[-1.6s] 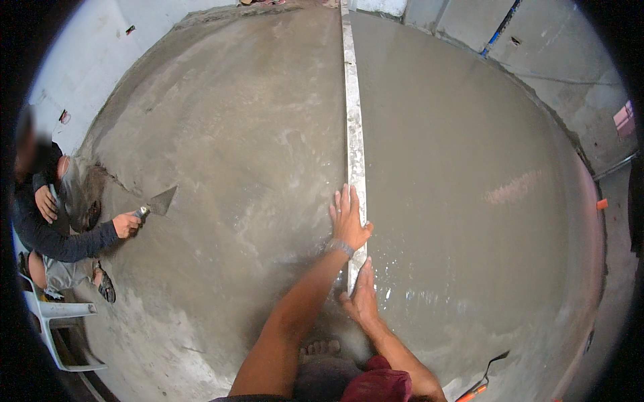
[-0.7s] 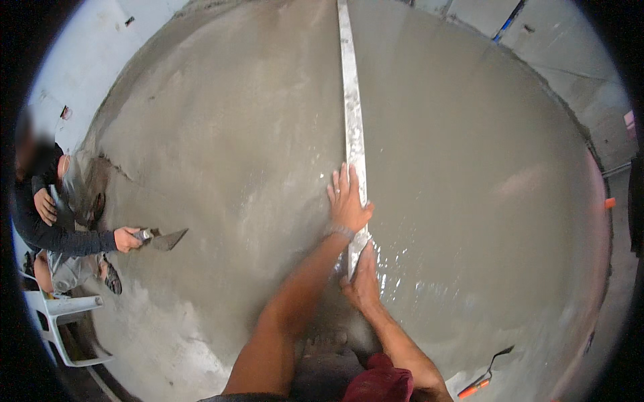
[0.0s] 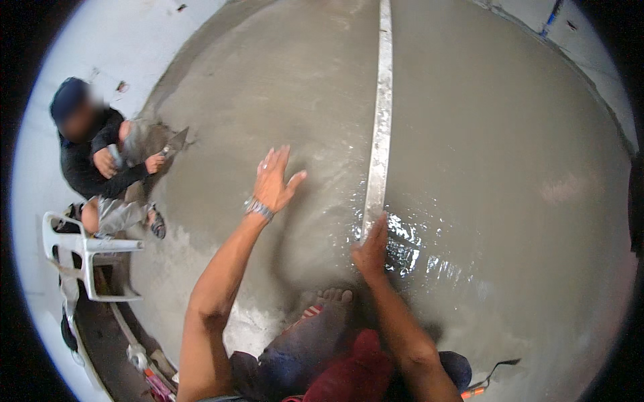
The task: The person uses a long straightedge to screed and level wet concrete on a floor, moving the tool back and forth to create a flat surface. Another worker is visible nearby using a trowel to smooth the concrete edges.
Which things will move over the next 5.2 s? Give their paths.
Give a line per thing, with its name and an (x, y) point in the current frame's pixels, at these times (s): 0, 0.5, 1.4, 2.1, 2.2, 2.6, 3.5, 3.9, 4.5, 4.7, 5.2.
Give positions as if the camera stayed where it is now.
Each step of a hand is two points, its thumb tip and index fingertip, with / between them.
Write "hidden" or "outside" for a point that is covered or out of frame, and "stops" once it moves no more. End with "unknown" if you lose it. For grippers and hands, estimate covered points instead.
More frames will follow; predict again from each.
long metal straightedge: (383, 109) (379, 103) (384, 106) (380, 96) (379, 94) (379, 98) (375, 101) (372, 97) (376, 79) (375, 79) (370, 79)
left hand: (306, 176)/(285, 147) (240, 258)/(233, 248) (273, 295)/(274, 287) (284, 306)/(285, 298) (283, 308)/(284, 300) (292, 317)/(293, 310) (328, 332)/(331, 323) (324, 324)/(326, 316) (348, 219)/(333, 196) (350, 222)/(333, 202) (341, 201)/(324, 185)
right hand: (359, 243)/(385, 214) (356, 243)/(383, 212) (345, 244)/(378, 213) (340, 238)/(374, 207) (339, 231)/(374, 200) (338, 236)/(372, 205) (324, 233)/(358, 204) (324, 236)/(352, 203) (311, 243)/(330, 218) (311, 240)/(329, 219) (338, 261)/(358, 218)

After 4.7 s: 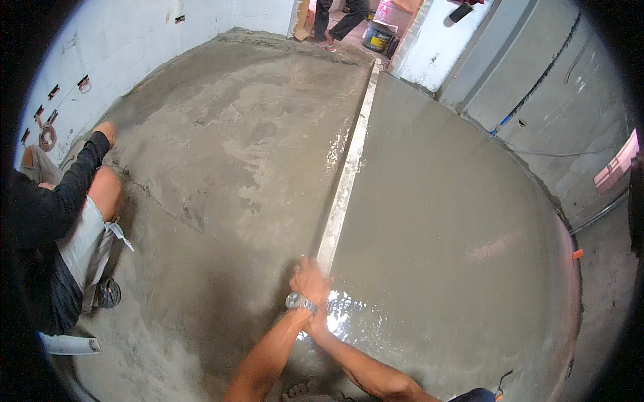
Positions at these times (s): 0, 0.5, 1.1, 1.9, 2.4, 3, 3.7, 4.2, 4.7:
long metal straightedge: (354, 156) (346, 154) (307, 144) (299, 146) (313, 161) (313, 146) (331, 142) stops
orange-handled trowel: (501, 386) (501, 386) (501, 386) (501, 386) (501, 386) (501, 386) (520, 401) outside (518, 397)
left hand: (329, 278)/(311, 261) (316, 260)/(300, 245) (259, 222)/(248, 206) (236, 224)/(219, 213) (276, 257)/(255, 236) (261, 254)/(244, 238) (305, 279)/(300, 250) outside outside
right hand: (293, 296)/(304, 277) (320, 313)/(334, 274) (455, 321)/(472, 289) (480, 351)/(497, 324) (461, 363)/(480, 329) (447, 393)/(455, 372) outside outside (524, 390)/(517, 389)

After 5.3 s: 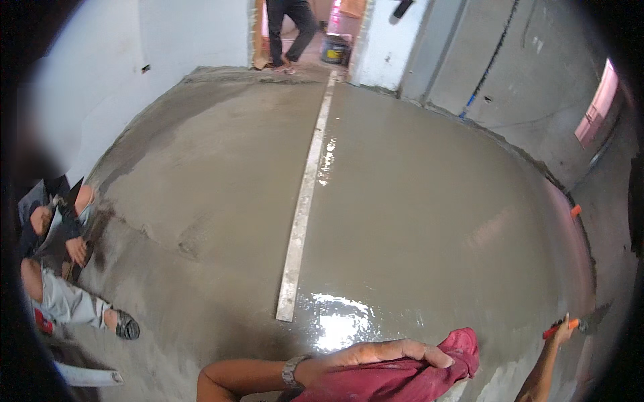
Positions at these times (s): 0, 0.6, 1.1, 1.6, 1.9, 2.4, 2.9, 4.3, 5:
orange-handled trowel: (578, 324) (528, 321) (516, 329) (503, 362) (491, 357) (504, 359) (464, 349) (487, 328) (485, 331)
right hand: (568, 314)/(564, 321) (526, 311)/(524, 317) (506, 330)/(505, 333) (493, 361)/(494, 361) (467, 369)/(474, 365) (493, 362)/(496, 363) (461, 370)/(467, 363) (475, 338)/(482, 336) (473, 340)/(479, 339)

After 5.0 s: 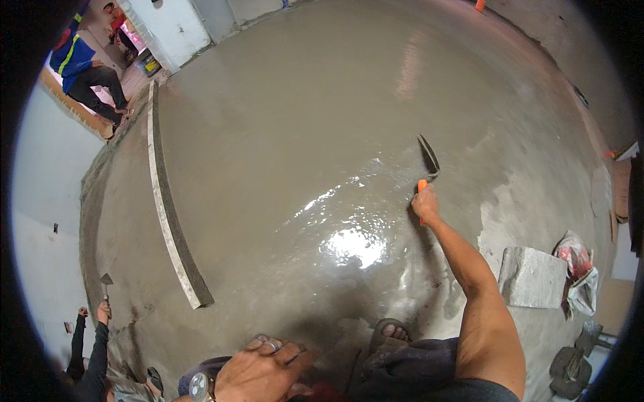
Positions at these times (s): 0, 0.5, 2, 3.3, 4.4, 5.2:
long metal straightedge: (161, 196) (161, 196) (161, 196) (161, 196) (150, 236) (140, 253)
orange-handled trowel: (429, 176) (368, 218) (431, 226) (290, 262) (337, 249) (421, 234)
left hand: (316, 391)/(318, 352) (300, 389)/(312, 354) (307, 397)/(315, 365) (203, 333)/(193, 324) (184, 313)/(170, 311) (160, 325)/(148, 322)
right hand: (416, 196)/(424, 191) (381, 240)/(387, 230) (410, 248)/(418, 242) (285, 298)/(292, 284) (336, 289)/(340, 273) (410, 246)/(412, 246)

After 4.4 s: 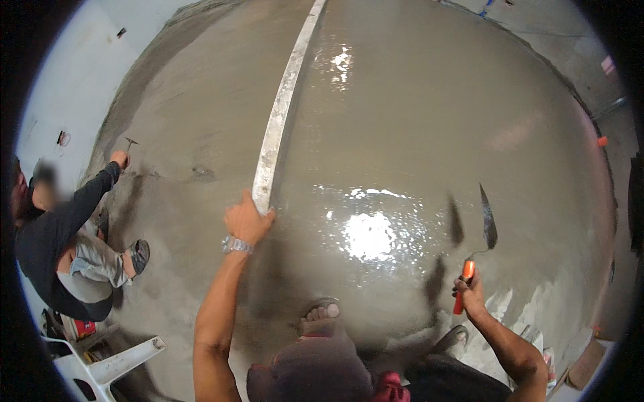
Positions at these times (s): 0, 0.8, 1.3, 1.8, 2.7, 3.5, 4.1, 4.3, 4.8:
long metal straightedge: (283, 98) (232, 106) (240, 94) (236, 93) (236, 93) (236, 93) (236, 93) (236, 93) (238, 98)
orange-handled trowel: (479, 251) (501, 276) (372, 259) (440, 252) (389, 251) (303, 211) (267, 202) (275, 218) (286, 293)
left hand: (270, 212)/(246, 197) (203, 201)/(187, 188) (224, 203)/(205, 188) (330, 332)/(331, 326) (334, 337)/(334, 333) (342, 328)/(343, 324) (348, 322)/(348, 316) (305, 306)/(302, 303) (206, 199)/(191, 194)
right hand: (456, 281)/(463, 270) (487, 279)/(487, 280) (354, 287)/(364, 279) (428, 272)/(432, 273) (366, 267)/(372, 266) (296, 251)/(304, 237) (282, 227)/(293, 219) (291, 243)/(302, 233) (292, 297)/(294, 285)

